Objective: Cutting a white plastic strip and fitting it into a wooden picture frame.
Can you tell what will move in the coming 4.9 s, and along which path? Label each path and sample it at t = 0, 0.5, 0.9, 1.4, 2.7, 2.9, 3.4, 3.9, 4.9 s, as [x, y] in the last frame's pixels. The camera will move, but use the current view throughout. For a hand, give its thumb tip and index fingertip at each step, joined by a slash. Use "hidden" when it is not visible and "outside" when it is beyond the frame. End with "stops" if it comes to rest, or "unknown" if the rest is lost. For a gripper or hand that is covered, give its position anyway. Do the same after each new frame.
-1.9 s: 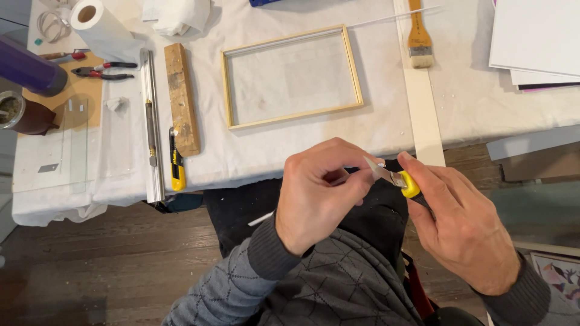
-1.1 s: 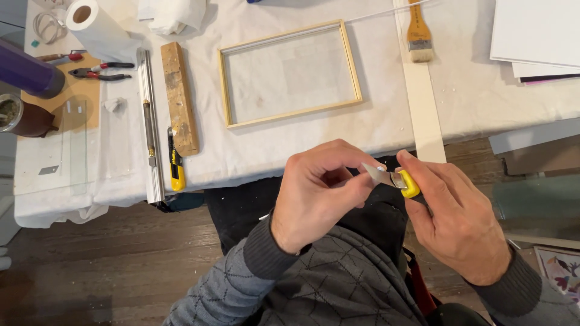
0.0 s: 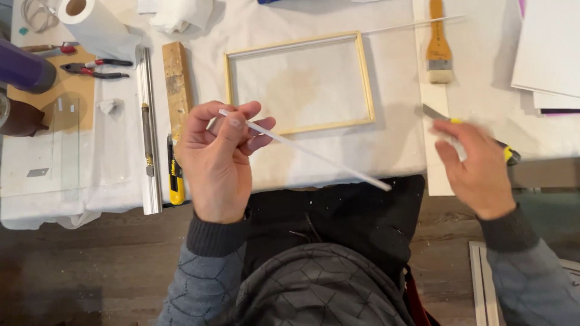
black and yellow large utility knife: [476, 138] [450, 114] stops
long white plastic strip: [305, 149] [291, 131] [310, 108] [305, 129] [306, 132] [308, 134] hidden hidden hidden
shorter white plastic strip: [413, 24] [413, 24] [413, 24] [413, 24] [413, 24] [413, 24] [413, 24] [413, 24] [340, 89]
wooden picture frame: [299, 85] [299, 85] [299, 85] [299, 85] [299, 85] [299, 85] [299, 85] [293, 87] [279, 74]
left hand: [235, 116]/[232, 111] [213, 112]/[215, 113] [222, 127]/[208, 117] [249, 145]/[243, 132] [321, 133]/[317, 132] [338, 133]/[336, 133] [322, 140]/[322, 136] [255, 138]/[258, 132] [235, 126]/[238, 109]
right hand: [434, 145]/[436, 125] [359, 155]/[359, 139] [372, 112]/[372, 110] [367, 119]/[363, 117] [365, 130]/[364, 122] [366, 127]/[366, 118] [344, 62]/[344, 57] [347, 129]/[354, 114] [405, 58]/[400, 56]

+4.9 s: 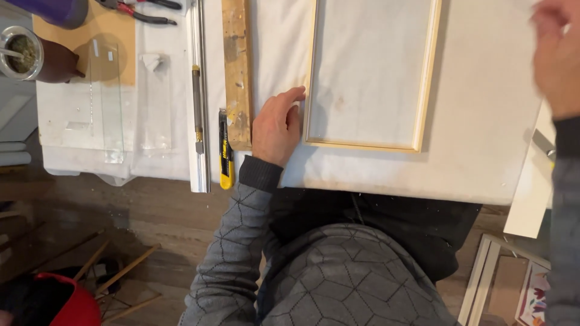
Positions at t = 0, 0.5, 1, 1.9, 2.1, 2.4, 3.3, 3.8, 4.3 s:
black and yellow large utility knife: [548, 149] [548, 149] [548, 149] [548, 149] [548, 149] [548, 149] outside outside outside
shorter white plastic strip: [449, 103] [388, 141] [377, 142] [397, 147] [401, 152] [391, 156] [407, 240] outside outside
left hand: [293, 108]/[300, 89] [295, 110]/[303, 92] [293, 112]/[305, 95] [301, 119]/[310, 107] [335, 145]/[332, 121] [315, 125]/[320, 123] [403, 205]/[409, 194] [449, 275]/[451, 266] [454, 307]/[458, 297]
right hand: [542, 42]/[535, 37] [397, 148]/[384, 139] [377, 153]/[361, 144] [404, 156]/[400, 143] [408, 163]/[410, 151] [416, 174]/[424, 163] outside [488, 285]/[490, 275] [473, 298]/[488, 304]

